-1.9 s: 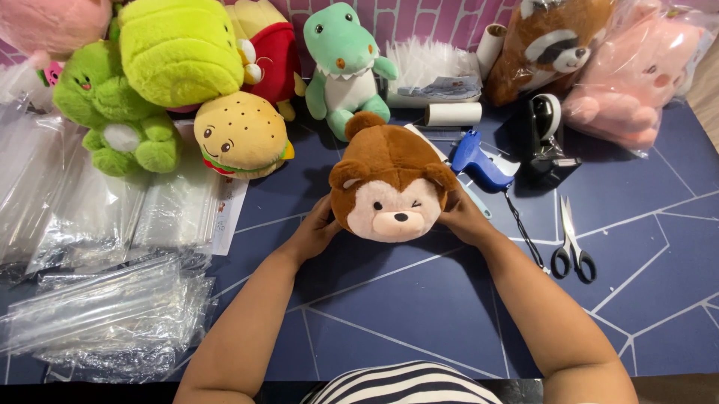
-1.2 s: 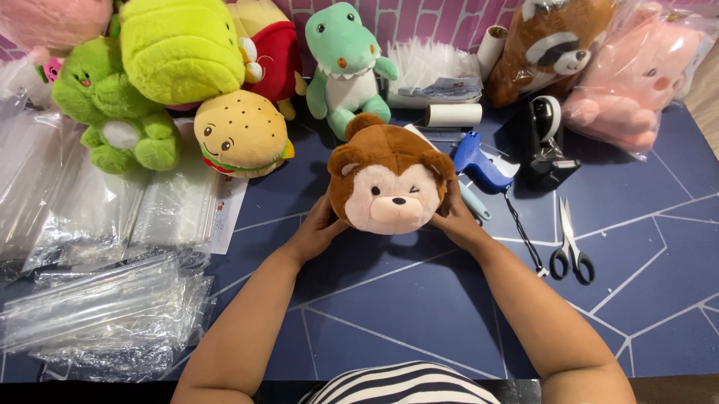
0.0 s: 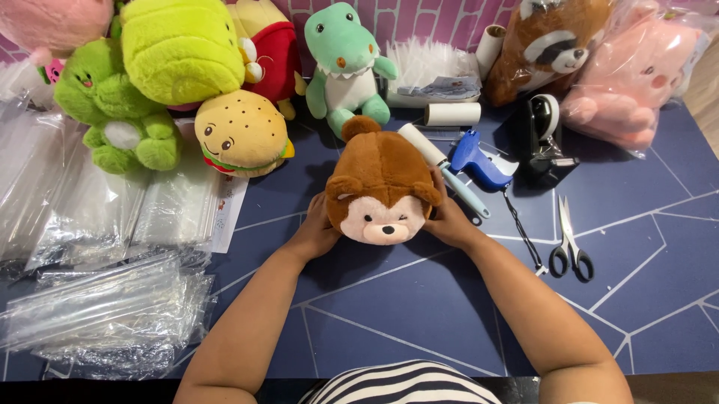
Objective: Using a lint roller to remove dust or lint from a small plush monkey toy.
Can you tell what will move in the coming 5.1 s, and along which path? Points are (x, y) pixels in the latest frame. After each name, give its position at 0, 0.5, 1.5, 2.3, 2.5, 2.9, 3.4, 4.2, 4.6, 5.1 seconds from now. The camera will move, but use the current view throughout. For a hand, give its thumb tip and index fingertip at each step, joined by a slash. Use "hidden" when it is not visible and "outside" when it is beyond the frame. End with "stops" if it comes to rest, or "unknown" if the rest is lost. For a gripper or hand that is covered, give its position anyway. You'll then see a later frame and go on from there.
brown plush monkey: (382, 183) (380, 187) (378, 192) (374, 191) (375, 191) (373, 192) (374, 190) (376, 190) (373, 189) (372, 196)
lint roller with light blue handle: (437, 163) (437, 163) (437, 163) (437, 163) (437, 163) (437, 163) (437, 163) (429, 163) (448, 163) (410, 178)
left hand: (353, 219)/(351, 188) (359, 242)/(331, 171) (330, 209)/(342, 217) (324, 200)/(340, 214) (325, 201)/(340, 213) (361, 222)/(338, 211) (334, 197)/(343, 216) (367, 236)/(344, 214) (402, 253)/(400, 218) (399, 256)/(395, 221)
right hand: (405, 220)/(429, 156) (402, 229)/(422, 162) (433, 204)/(420, 209) (415, 188)/(415, 212) (426, 186)/(419, 212) (392, 223)/(414, 206) (410, 187)/(420, 216) (444, 187)/(453, 178) (489, 157)/(487, 186) (453, 168)/(463, 196)

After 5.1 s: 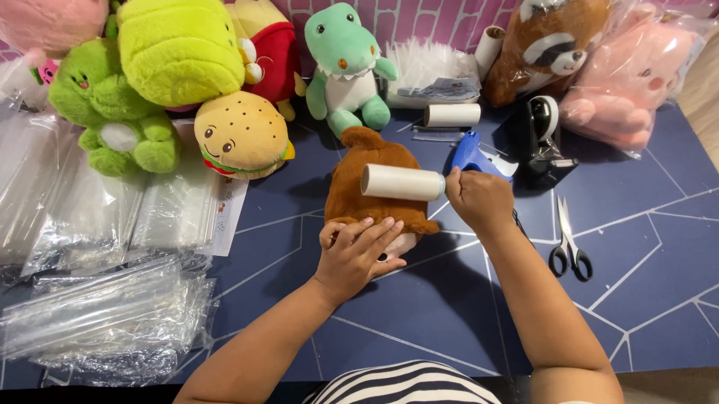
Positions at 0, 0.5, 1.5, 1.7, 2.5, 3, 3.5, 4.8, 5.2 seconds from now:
brown plush monkey: (376, 200) (376, 196) (371, 186) (375, 184) (373, 187) (378, 189) (378, 189) (374, 190) (352, 183)
lint roller with light blue handle: (422, 185) (424, 147) (422, 156) (439, 150) (402, 146) (394, 159) (381, 147) (418, 151) (425, 191)
left hand: (404, 260)/(400, 225) (402, 260)/(398, 224) (385, 236)/(386, 222) (352, 214)/(321, 184) (339, 210)/(347, 207) (348, 212)/(356, 204) (348, 214)/(354, 205) (321, 204)/(335, 204) (289, 189)/(308, 191)
right hand: (456, 171)/(466, 199) (454, 148)/(458, 171) (446, 160)/(442, 188) (472, 155)/(465, 181) (436, 139)/(446, 162) (433, 141)/(446, 164) (423, 129)/(435, 150) (446, 162)/(439, 188) (454, 186)/(440, 215)

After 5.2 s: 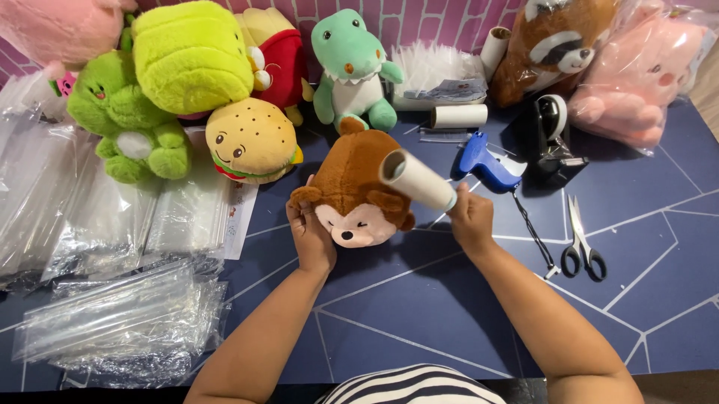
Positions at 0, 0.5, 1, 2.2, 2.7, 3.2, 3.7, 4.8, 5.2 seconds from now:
brown plush monkey: (359, 184) (361, 185) (346, 181) (355, 182) (349, 184) (361, 186) (368, 194) (370, 195) (365, 192)
lint roller with light blue handle: (433, 191) (423, 165) (425, 195) (427, 172) (412, 197) (427, 175) (425, 176) (427, 168) (438, 167)
left hand: (298, 190)/(316, 192) (305, 194)/(317, 197) (287, 199)/(301, 197) (290, 197)/(304, 184) (290, 204)/(301, 194) (298, 202)/(315, 205) (308, 207)/(322, 205) (315, 208)/(329, 207) (306, 205)/(317, 202)
right hand: (462, 186)/(448, 215) (439, 184)/(442, 199) (451, 189)/(434, 223) (436, 183)/(429, 209) (436, 190)/(423, 222) (440, 180)/(430, 212) (433, 190)/(427, 214) (452, 172)/(446, 203) (465, 168)/(450, 198)

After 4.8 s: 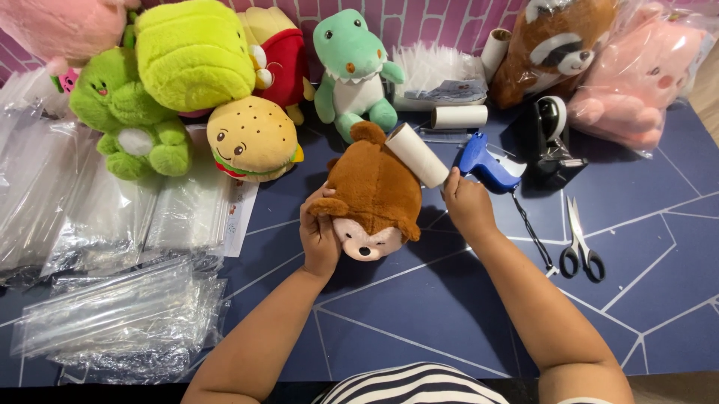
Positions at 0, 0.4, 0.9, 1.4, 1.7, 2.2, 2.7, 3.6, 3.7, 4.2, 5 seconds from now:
brown plush monkey: (371, 193) (366, 190) (365, 190) (369, 193) (381, 194) (388, 203) (382, 198) (372, 192) (370, 191) (385, 172) (383, 182)
lint roller with light blue handle: (428, 167) (438, 166) (421, 180) (437, 163) (418, 206) (430, 175) (469, 148) (300, 203) (279, 189) (329, 180) (333, 187)
left hand: (316, 205)/(330, 204) (307, 203)/(317, 200) (303, 202)/(318, 197) (314, 205)/(326, 202) (341, 219)/(349, 223) (362, 226)/(359, 231) (336, 218)/(346, 202) (315, 218)/(316, 187) (296, 207)/(292, 175) (320, 200)/(305, 167) (305, 196)/(311, 200)
right hand: (452, 172)/(446, 202) (466, 167)/(451, 197) (445, 177)/(442, 209) (460, 165)/(454, 197) (446, 185)/(463, 211) (466, 166)/(471, 197) (475, 156)/(456, 189) (371, 262)/(370, 220) (368, 264)/(367, 218) (395, 230)/(411, 181) (396, 232)/(402, 195)

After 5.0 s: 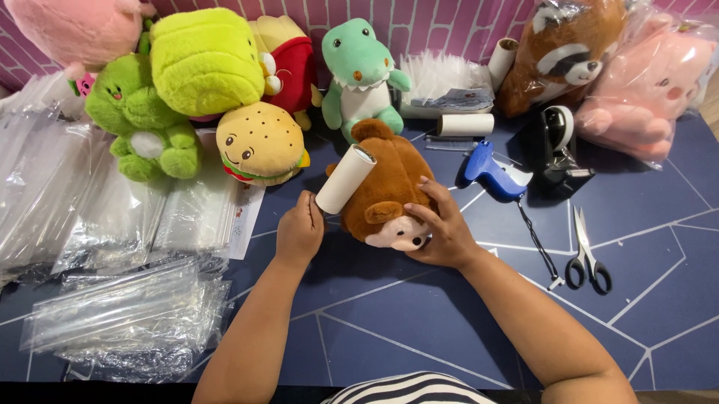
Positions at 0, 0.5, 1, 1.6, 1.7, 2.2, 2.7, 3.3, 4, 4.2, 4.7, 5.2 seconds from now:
brown plush monkey: (388, 189) (387, 187) (404, 174) (391, 187) (396, 183) (409, 180) (406, 179) (406, 177) (408, 175) (409, 176) (402, 177) (401, 178)
lint roller with light blue handle: (338, 192) (322, 179) (357, 188) (327, 166) (330, 173) (354, 177) (334, 168) (351, 175) (338, 175) (357, 183) (344, 171) (347, 181)
left hand: (311, 201)/(316, 205) (298, 191)/(306, 203) (336, 205)/(341, 208) (313, 191)/(315, 190) (314, 196)/(321, 197) (339, 200)/(340, 204) (322, 194)/(322, 199) (334, 201)/(338, 204) (323, 199)/(330, 202) (339, 206)/(346, 207) (332, 197)/(331, 201) (328, 202)/(337, 205)
right hand: (400, 239)/(406, 202) (403, 239)/(411, 203) (418, 229)/(449, 181) (404, 248)/(430, 195) (411, 241)/(440, 190) (427, 223)/(460, 182) (422, 225)/(457, 185) (423, 222)/(455, 185) (422, 220)/(458, 185) (423, 221)/(459, 184) (415, 226)/(445, 189) (406, 230)/(432, 193)

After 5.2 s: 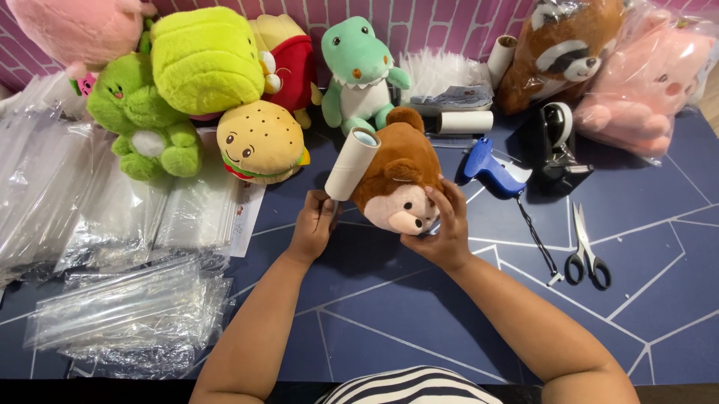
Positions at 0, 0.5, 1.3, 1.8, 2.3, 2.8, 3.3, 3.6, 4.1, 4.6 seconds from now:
brown plush monkey: (399, 174) (390, 184) (383, 188) (384, 187) (385, 187) (383, 187) (381, 185) stops
lint roller with light blue handle: (345, 178) (336, 167) (344, 169) (334, 161) (349, 183) (338, 160) (292, 153) (323, 194) (404, 195) (471, 124)
left hand: (326, 199)/(336, 202) (324, 191)/(321, 196) (322, 187)/(323, 185) (325, 183)/(317, 181) (325, 197)/(328, 197) (329, 184)/(321, 180) (293, 187)/(295, 175) (338, 232)/(332, 219) (388, 254)/(386, 239) (388, 230)/(339, 176)
right hand: (404, 227)/(429, 188) (392, 236)/(389, 211) (388, 240)/(380, 217) (388, 240)/(381, 216) (387, 240)/(384, 213) (387, 241)/(380, 217) (376, 244)/(378, 213) (386, 260)/(395, 222) (385, 254)/(385, 209) (514, 134)/(483, 158)

